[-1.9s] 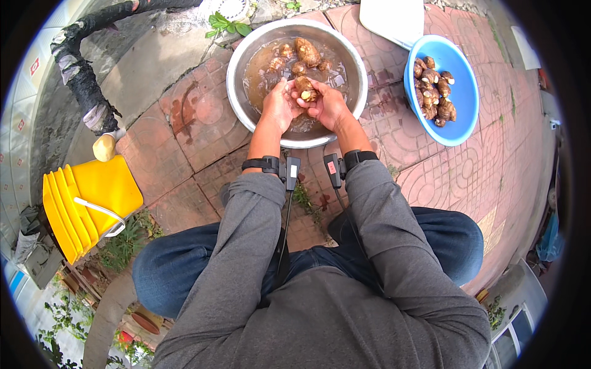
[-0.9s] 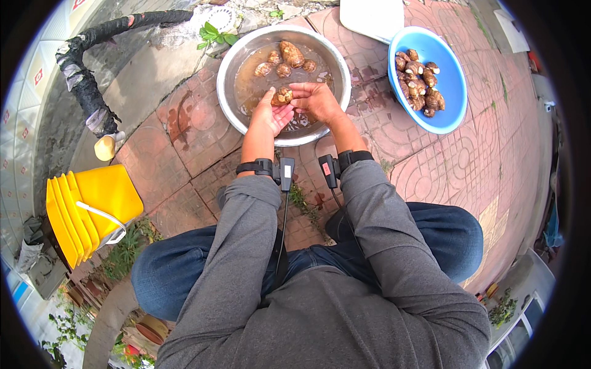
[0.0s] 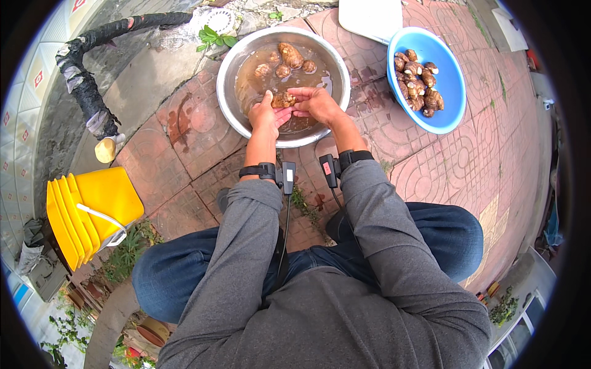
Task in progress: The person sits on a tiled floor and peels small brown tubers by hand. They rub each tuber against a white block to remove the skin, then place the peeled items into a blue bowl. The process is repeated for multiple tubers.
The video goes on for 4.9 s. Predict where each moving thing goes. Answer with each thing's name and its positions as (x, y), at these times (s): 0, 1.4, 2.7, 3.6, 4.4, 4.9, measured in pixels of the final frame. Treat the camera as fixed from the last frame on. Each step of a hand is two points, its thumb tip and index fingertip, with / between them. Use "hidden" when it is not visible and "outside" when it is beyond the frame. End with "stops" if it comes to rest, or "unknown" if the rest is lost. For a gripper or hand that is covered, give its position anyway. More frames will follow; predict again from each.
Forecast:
small brown taro tuber: (308, 67) (308, 67) (308, 67) (308, 67) (288, 97) (292, 100)
left hand: (269, 90)/(274, 99) (266, 91)/(275, 97) (262, 94)/(267, 94) (277, 95)/(276, 92) (279, 82)/(289, 96) (285, 88)/(289, 99)
right hand: (292, 101)/(287, 93) (291, 101)/(289, 94) (285, 101)/(290, 87) (351, 61)/(352, 58) (287, 86)/(299, 87) (299, 83)/(303, 88)

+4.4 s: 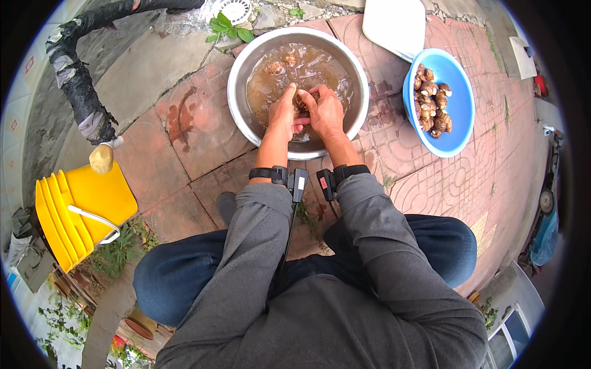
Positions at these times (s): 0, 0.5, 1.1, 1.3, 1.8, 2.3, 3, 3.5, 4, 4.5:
small brown taro tuber: (301, 103) (305, 107) (312, 107) (314, 105) (317, 109) (312, 108) (304, 94) (302, 101) stops
left hand: (294, 87)/(301, 102) (299, 94)/(301, 105) (279, 96)/(263, 95) (273, 97)/(258, 91) (311, 95)/(317, 99) (305, 97)/(317, 109) (302, 91)/(310, 110) (291, 90)/(301, 94) (306, 98)/(304, 90) (308, 101)/(305, 93)
right hand: (303, 92)/(313, 94) (315, 90)/(317, 94) (308, 106)/(313, 101) (313, 94)/(308, 102) (319, 94)/(313, 93) (316, 102)/(315, 106) (304, 93)/(307, 102) (303, 94)/(301, 93) (304, 88)/(300, 92) (299, 88)/(298, 91)

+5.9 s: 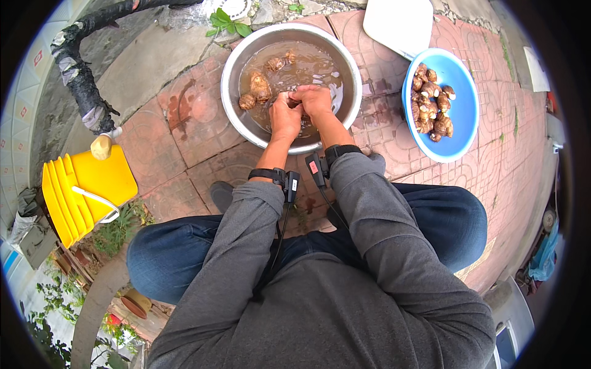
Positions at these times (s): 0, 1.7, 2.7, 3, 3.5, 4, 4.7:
left hand: (301, 103)/(296, 98) (287, 90)/(300, 100) (286, 86)/(302, 91) (285, 87)/(300, 91) (287, 91)/(298, 88) (279, 88)/(293, 92) (293, 85)/(306, 94)

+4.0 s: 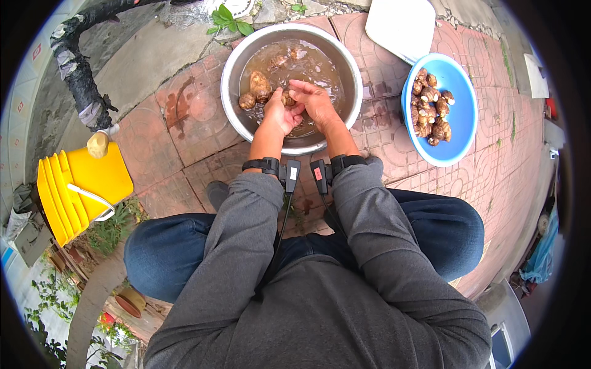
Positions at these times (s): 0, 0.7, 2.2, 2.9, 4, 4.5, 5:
small brown taro tuber: (288, 98) (302, 99) (291, 97) (302, 96) (296, 86) (294, 104) (306, 87)
left hand: (279, 88)/(293, 92) (293, 86)/(306, 95) (280, 90)/(298, 97) (292, 86)/(299, 89) (290, 78)/(296, 76) (291, 93)/(290, 94) (287, 90)/(290, 99)
right hand: (293, 90)/(290, 86) (299, 84)/(295, 84) (296, 87)/(290, 92) (296, 105)/(309, 78) (303, 85)/(304, 84) (304, 99)/(305, 89) (306, 78)/(310, 75)

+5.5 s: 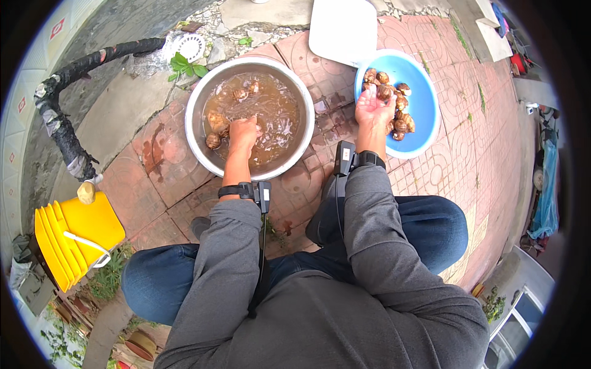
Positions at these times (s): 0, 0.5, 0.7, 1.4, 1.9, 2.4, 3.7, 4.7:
small brown taro tuber: (253, 87) (251, 97) (257, 111) (261, 130) (270, 128) (269, 124) (262, 126) (269, 122)
small brown taro tuber: (240, 95) (239, 101) (244, 107) (254, 134) (250, 135) hidden hidden (235, 146)
left hand: (256, 117)/(256, 123) (245, 125)/(246, 120) (247, 114)/(252, 117) (253, 118)/(258, 127) (252, 123)/(251, 128) (250, 127)/(247, 129) (252, 113)/(260, 117) (258, 113)/(266, 118)
right hand: (392, 91)/(375, 85) (252, 109)/(247, 92) (253, 119)/(254, 113) (260, 118)/(261, 126) (261, 114)/(264, 120) (264, 106)/(263, 122) (260, 111)/(251, 124) (268, 112)/(272, 124)

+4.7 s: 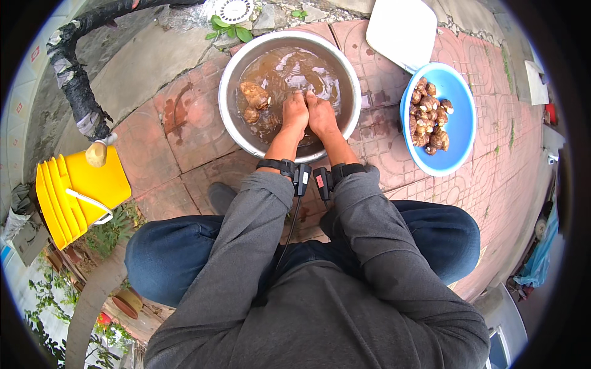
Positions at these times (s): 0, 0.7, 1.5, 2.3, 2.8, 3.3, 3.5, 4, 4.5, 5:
left hand: (297, 91)/(304, 98) (295, 91)/(304, 95) (298, 94)/(303, 96) (292, 88)/(303, 93) (296, 90)/(297, 86) (305, 98)/(301, 92) (305, 99)/(301, 93) (292, 90)/(303, 88) (294, 93)/(305, 90) (288, 91)/(300, 91)
right hand: (309, 93)/(309, 105) (307, 94)/(306, 100) (306, 90)/(303, 103) (304, 99)/(303, 90) (303, 95)/(299, 89) (306, 86)/(303, 93) (305, 90)/(302, 94) (304, 92)/(302, 95) (300, 92)/(301, 98) (306, 92)/(306, 98)

